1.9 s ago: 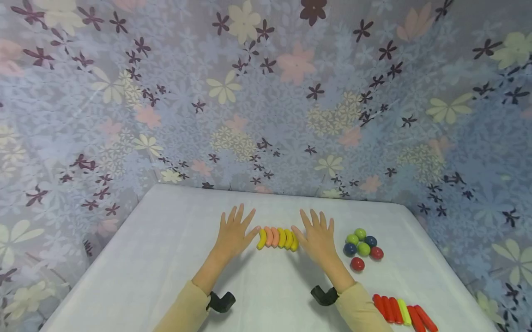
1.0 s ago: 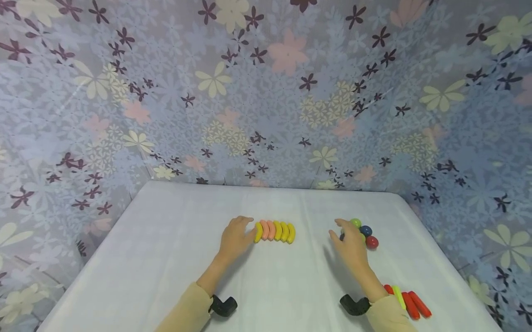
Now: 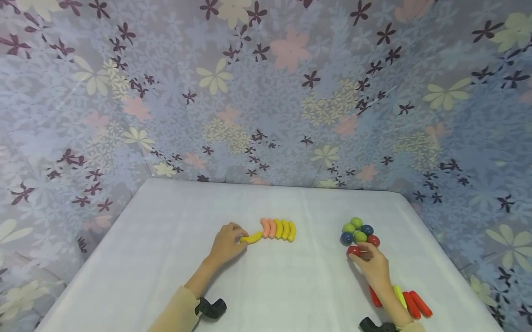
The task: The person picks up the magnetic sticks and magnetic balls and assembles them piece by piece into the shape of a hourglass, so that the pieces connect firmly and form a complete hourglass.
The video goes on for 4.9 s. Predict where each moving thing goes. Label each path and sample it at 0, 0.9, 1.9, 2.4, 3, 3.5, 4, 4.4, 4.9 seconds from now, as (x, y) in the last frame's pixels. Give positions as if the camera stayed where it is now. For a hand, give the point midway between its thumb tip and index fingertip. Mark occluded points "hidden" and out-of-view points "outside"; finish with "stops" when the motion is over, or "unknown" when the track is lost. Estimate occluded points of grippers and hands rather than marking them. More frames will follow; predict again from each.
yellow curved magnetic stick: (252, 239) (252, 242) (251, 257) (250, 258) (248, 266) stops
yellow curved magnetic stick: (293, 231) (293, 231) (293, 231) (293, 231) (294, 230) (294, 230) (301, 230) (287, 234) (272, 243)
red magnetic ball: (353, 252) (349, 250) (286, 248) (264, 244) (259, 250) (258, 250) (255, 247) stops
left hand: (255, 239) (255, 236) (260, 245) (261, 246) (263, 248) (267, 248) (264, 245) stops
right hand: (359, 247) (354, 246) (291, 245) (270, 242) (290, 228) (302, 229) (309, 229) (296, 232) (280, 242)

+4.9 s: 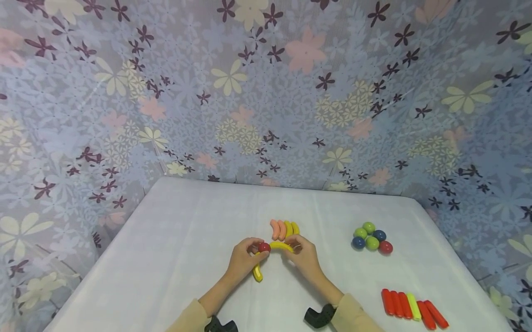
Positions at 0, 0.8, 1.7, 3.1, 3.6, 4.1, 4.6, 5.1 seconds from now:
yellow curved magnetic stick: (257, 270) (263, 277) (263, 274) (261, 274) (261, 279) (265, 281) (279, 289) (279, 289)
yellow curved magnetic stick: (282, 245) (280, 248) (276, 245) (274, 245) (273, 247) (270, 247) (264, 254) (260, 256)
red magnetic ball: (264, 248) (262, 253) (259, 250) (254, 250) (256, 250) (258, 262) (261, 275) (260, 278)
dark blue magnetic ball: (358, 243) (358, 243) (358, 242) (296, 248) (291, 249) (288, 250) (279, 248) (273, 249)
right hand: (290, 244) (305, 239) (363, 236) (301, 246) (294, 248) (291, 248) (286, 246) (301, 237)

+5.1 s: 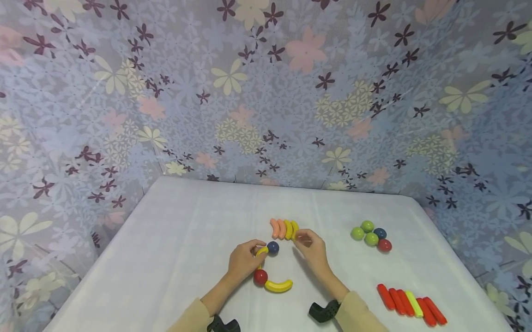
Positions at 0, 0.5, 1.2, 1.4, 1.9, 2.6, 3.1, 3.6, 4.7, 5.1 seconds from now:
yellow curved magnetic stick: (260, 255) (258, 263) (259, 263) (259, 263) (258, 262) (257, 265) (256, 269) (253, 271) (250, 277) (252, 277)
yellow curved magnetic stick: (295, 230) (296, 230) (304, 240) (298, 246) (288, 251) (285, 250) (281, 249) (276, 247) (268, 245) (268, 244)
red magnetic ball: (260, 277) (263, 284) (263, 284) (264, 284) (263, 284) (264, 285) (265, 287) (263, 286) (263, 289) (267, 289)
dark blue magnetic ball: (273, 248) (272, 251) (271, 251) (271, 251) (271, 251) (267, 249) (263, 251) (258, 250) (250, 248) (250, 248)
red magnetic ball: (384, 245) (384, 245) (384, 245) (384, 245) (384, 245) (384, 245) (384, 245) (384, 246) (359, 239) (327, 243)
right hand: (301, 236) (304, 228) (314, 240) (307, 245) (297, 249) (316, 241) (364, 233) (392, 239) (364, 236) (332, 241)

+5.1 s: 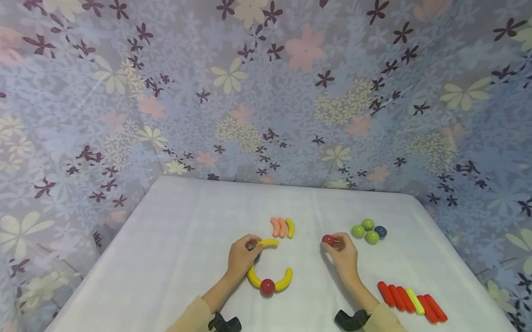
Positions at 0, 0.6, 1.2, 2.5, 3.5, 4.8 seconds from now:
yellow curved magnetic stick: (285, 281) (285, 284) (285, 287) (291, 279) (302, 269) (305, 272)
yellow curved magnetic stick: (253, 276) (253, 276) (253, 277) (258, 279) (271, 272) (273, 274)
yellow curved magnetic stick: (269, 243) (270, 244) (272, 244) (273, 246) (284, 243) (286, 246)
red magnetic ball: (268, 288) (266, 289) (267, 290) (275, 289) (288, 280) (291, 282)
dark blue magnetic ball: (250, 246) (252, 246) (254, 247) (255, 250) (267, 251) (270, 253)
red magnetic ball: (327, 241) (288, 247) (287, 250) (289, 253) (300, 250) (302, 252)
left hand: (269, 242) (272, 243) (274, 244) (276, 245) (282, 248) (282, 249)
right hand: (333, 239) (294, 247) (300, 249) (299, 262) (305, 252) (385, 278)

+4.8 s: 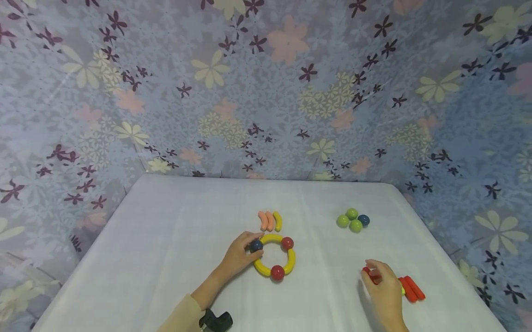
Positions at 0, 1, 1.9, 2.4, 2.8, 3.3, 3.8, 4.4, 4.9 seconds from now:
red straight magnetic stick: (368, 275) (362, 270) (312, 235) (295, 233) stops
red straight magnetic stick: (378, 278) (378, 278) (378, 278) (378, 278) (378, 278) (378, 278) (375, 274) (372, 270) (358, 265)
right hand: (368, 264) (363, 261) (319, 229) (302, 228) (301, 231) (311, 233) (369, 250) (375, 263) (365, 255)

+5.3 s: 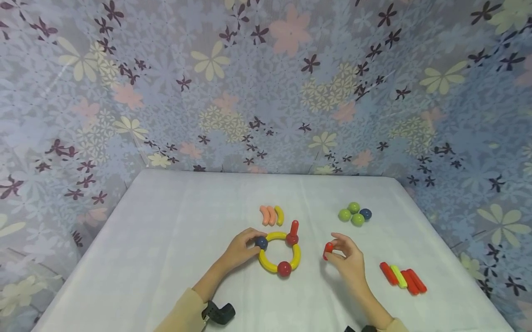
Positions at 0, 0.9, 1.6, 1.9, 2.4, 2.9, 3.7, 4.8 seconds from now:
yellow curved magnetic stick: (297, 256) hidden (290, 241) (291, 238) (279, 234) stops
yellow curved magnetic stick: (266, 263) (266, 263) (278, 270) (289, 269) (294, 261) (293, 256) stops
yellow curved magnetic stick: (277, 235) (277, 235) (264, 241) (266, 245) (264, 256) stops
red magnetic ball: (284, 268) (284, 268) (294, 260) (301, 253) (294, 242) (291, 235) stops
dark blue magnetic ball: (261, 243) (261, 243) (262, 258) (270, 264) (277, 267) (278, 266) stops
red magnetic ball: (292, 239) (292, 239) (278, 233) (276, 233) (264, 238) stops
red straight magnetic stick: (294, 228) (294, 228) (278, 222) (276, 223) (263, 228) stops
red straight magnetic stick: (327, 251) (288, 261) (299, 250) (304, 245) (297, 232) (294, 227) stops
right hand: (334, 243) (290, 258) (301, 251) (305, 245) (299, 233) (294, 230) (304, 228) (391, 268)

